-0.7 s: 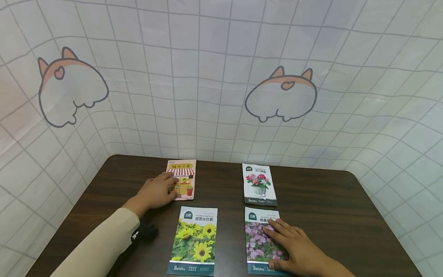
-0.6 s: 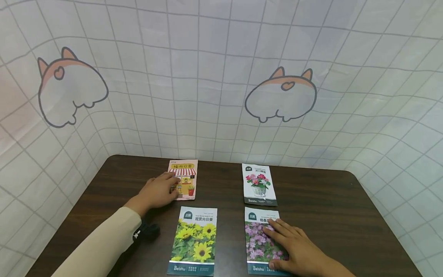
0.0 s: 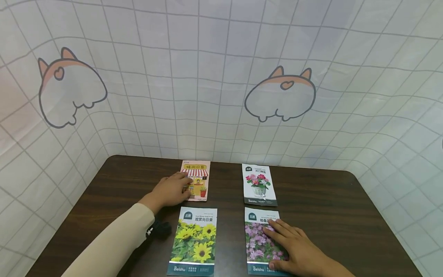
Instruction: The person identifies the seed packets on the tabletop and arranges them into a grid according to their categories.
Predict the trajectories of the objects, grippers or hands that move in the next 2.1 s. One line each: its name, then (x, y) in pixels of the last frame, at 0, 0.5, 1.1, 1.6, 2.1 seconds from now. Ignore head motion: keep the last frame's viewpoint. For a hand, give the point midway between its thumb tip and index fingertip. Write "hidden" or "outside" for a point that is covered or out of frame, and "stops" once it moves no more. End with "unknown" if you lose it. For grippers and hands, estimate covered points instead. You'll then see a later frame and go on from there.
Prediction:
pink and yellow seed packet: (195, 180) (200, 180) stops
left hand: (193, 184) (198, 185) (202, 186) stops

